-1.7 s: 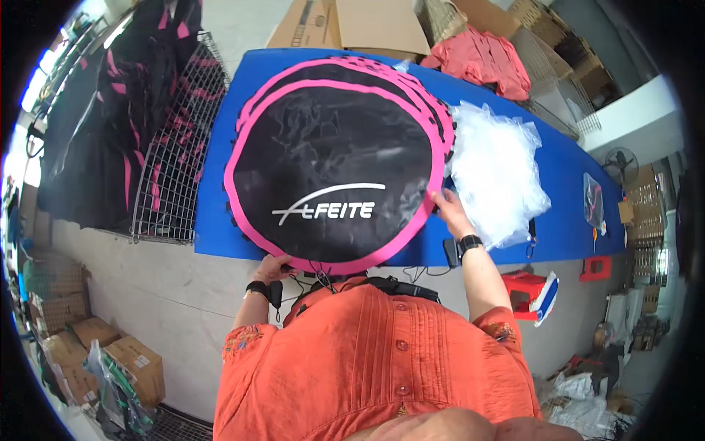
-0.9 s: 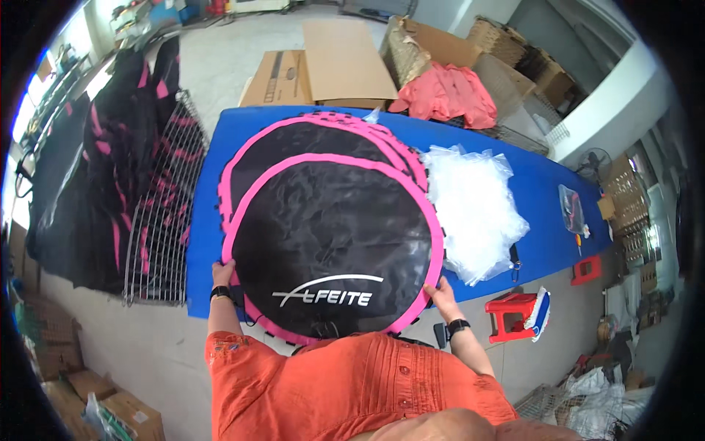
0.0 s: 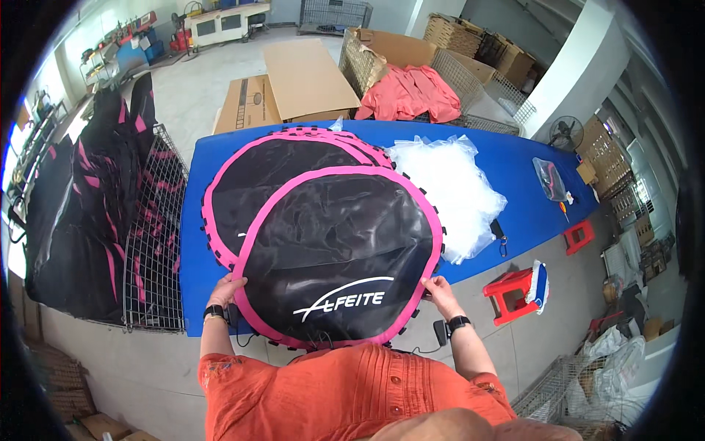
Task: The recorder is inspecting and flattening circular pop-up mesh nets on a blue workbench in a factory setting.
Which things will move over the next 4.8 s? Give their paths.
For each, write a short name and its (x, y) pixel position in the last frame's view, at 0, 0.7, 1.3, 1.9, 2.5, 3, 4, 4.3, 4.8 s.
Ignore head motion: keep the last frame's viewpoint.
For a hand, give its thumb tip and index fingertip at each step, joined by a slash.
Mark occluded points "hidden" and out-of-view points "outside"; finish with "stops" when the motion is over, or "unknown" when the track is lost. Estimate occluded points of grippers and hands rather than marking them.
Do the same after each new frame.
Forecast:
round black mesh mat with pink rim: (336, 254) (384, 275) (548, 297) (564, 320) (562, 320) (570, 315) (568, 331) (559, 323) (561, 315)
left hand: (245, 280)/(243, 275) (255, 282)/(242, 265) (426, 243)/(425, 229) (492, 227)/(502, 207) (490, 225)/(499, 210) (497, 217)/(504, 198) (495, 217)/(499, 197) (477, 210)/(471, 182) (462, 218)/(450, 193)
right hand: (423, 278)/(427, 280) (471, 310)/(471, 303) (548, 396)/(557, 388) (521, 431)/(529, 427) (520, 435)/(528, 432) (526, 429)/(531, 426) (522, 431)/(525, 429) (530, 416)/(532, 413) (540, 407)/(543, 402)

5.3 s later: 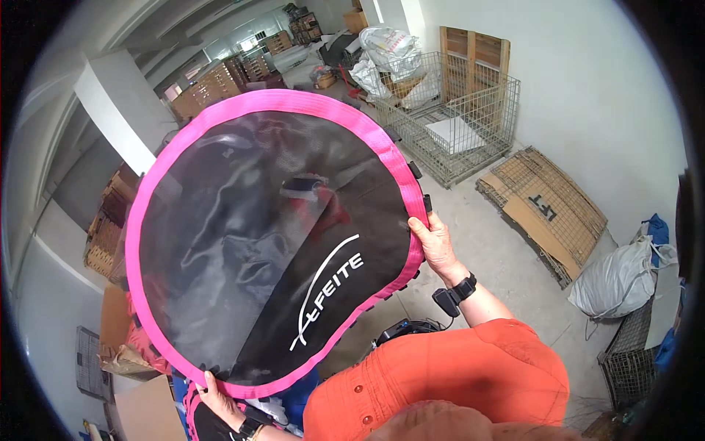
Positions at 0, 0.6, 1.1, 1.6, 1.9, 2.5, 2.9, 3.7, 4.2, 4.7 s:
round black mesh mat with pink rim: (270, 237) (265, 238) (259, 240) (259, 240) (262, 239) (267, 255) (258, 256) (278, 266) (280, 270) (280, 294)
left hand: (206, 371)/(198, 363) (202, 351)/(198, 345) (206, 356)/(201, 349) (205, 360)/(201, 353) (200, 354)/(195, 348) (200, 341)/(198, 333) (205, 345)/(199, 338) (228, 335)/(225, 331) (225, 330)/(218, 325) (220, 340)/(217, 336)
right hand: (412, 219)/(409, 210) (427, 215)/(423, 204) (426, 210)/(421, 203) (424, 211)/(419, 201) (426, 210)/(420, 202) (440, 217)/(438, 205) (445, 216)/(442, 207) (433, 218)/(431, 207) (436, 226)/(434, 214) (410, 240)/(406, 227)

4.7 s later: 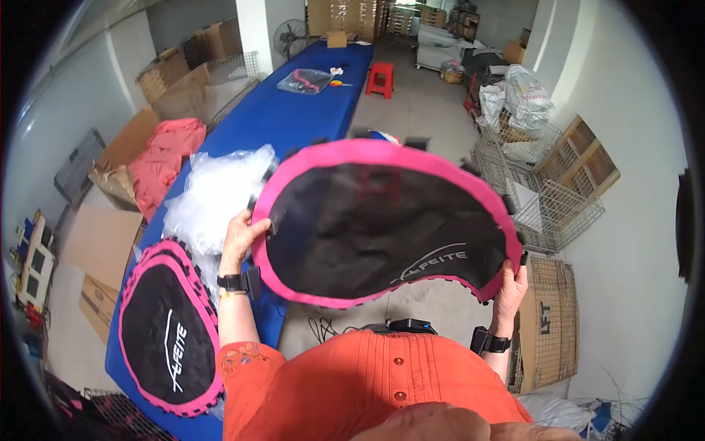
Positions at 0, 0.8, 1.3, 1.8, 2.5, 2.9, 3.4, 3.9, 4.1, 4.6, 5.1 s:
round black mesh mat with pink rim: (380, 224) (387, 249) (431, 245) (486, 237) (499, 214) (504, 187) (497, 180) (491, 171) (481, 176) (469, 142) (467, 141)
left hand: (269, 222)/(266, 216) (287, 224)/(284, 216) (338, 222)/(329, 211) (397, 193)/(397, 187) (431, 145)/(421, 145) (462, 126)/(454, 127) (494, 132)/(489, 130) (502, 127)/(498, 129) (495, 131)/(494, 134) (401, 125)/(382, 131) (385, 121)/(369, 131)
right hand: (509, 261)/(509, 250) (500, 266)/(500, 263) (506, 280)/(507, 279) (535, 286)/(536, 280) (543, 262)/(543, 259) (542, 246)/(542, 246) (519, 240)/(522, 236) (512, 224)/(509, 220) (502, 222)/(500, 217) (521, 161)/(518, 163) (530, 149)/(526, 151)

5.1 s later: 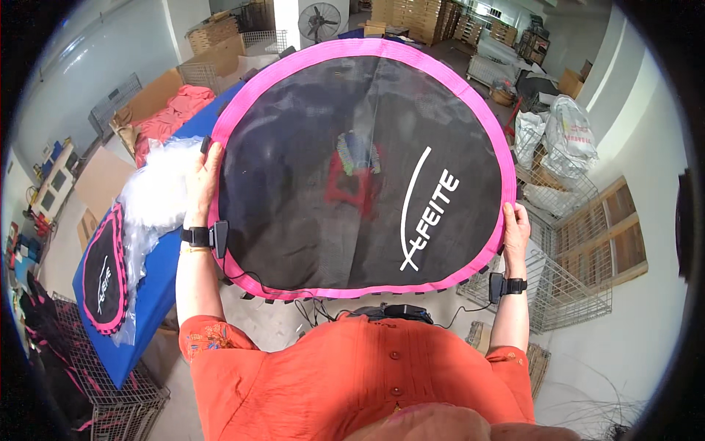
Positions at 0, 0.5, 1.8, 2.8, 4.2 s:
round black mesh mat with pink rim: (358, 173) (372, 166) (299, 204) (292, 214) (339, 193)
left hand: (219, 144)/(219, 151) (236, 137)/(237, 143) (239, 186)/(231, 185) (226, 194)/(218, 196) (186, 156)/(190, 144)
right hand: (507, 205)/(504, 206) (505, 214)/(502, 215) (430, 298)/(412, 304) (428, 298)/(409, 306) (441, 238)/(444, 228)

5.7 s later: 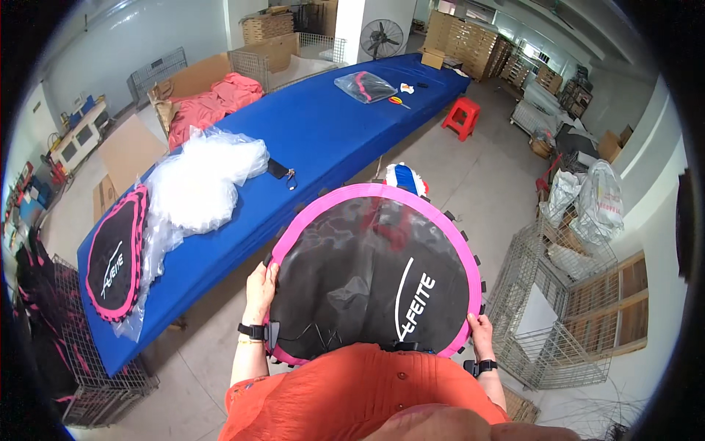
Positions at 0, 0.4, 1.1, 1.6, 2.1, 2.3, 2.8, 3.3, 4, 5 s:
round black mesh mat with pink rim: (372, 281) (365, 255) (382, 167) (383, 121) (358, 95) (345, 97) (325, 105) (318, 135) (313, 148) (313, 149)
left hand: (275, 264)/(273, 260) (259, 253)/(261, 247) (302, 158)/(300, 161) (307, 102)/(305, 100) (293, 67)/(290, 73) (284, 70)/(281, 76) (274, 73)/(268, 79) (274, 109)/(269, 104) (318, 170)/(297, 162) (328, 167)/(308, 161)
right hand: (470, 314)/(468, 316) (464, 298)/(462, 300) (468, 207)/(465, 209) (477, 159)/(472, 160) (443, 117)/(439, 119) (422, 108)/(419, 111) (394, 101)/(391, 104) (369, 113)/(367, 119) (367, 150)/(362, 135) (369, 146)/(362, 131)

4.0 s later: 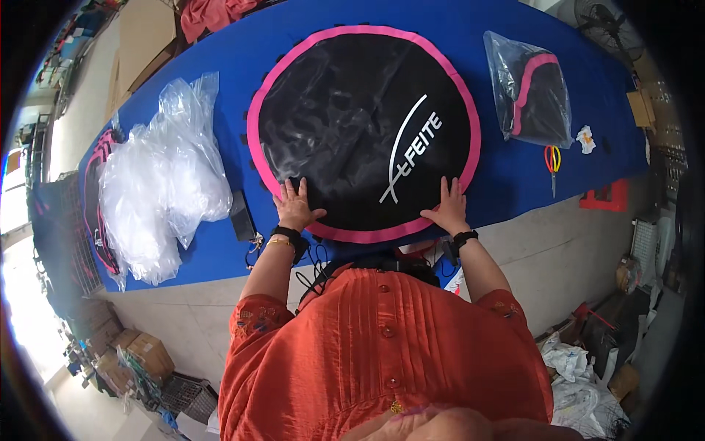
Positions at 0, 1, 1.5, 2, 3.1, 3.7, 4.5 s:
left hand: (322, 213)/(301, 176) (338, 218)/(320, 180) (302, 179)/(283, 136) (301, 195)/(280, 144) stops
right hand: (425, 213)/(445, 176) (437, 202)/(454, 165) (431, 179)/(457, 169) (437, 173)/(461, 163) (436, 174)/(459, 164) stops

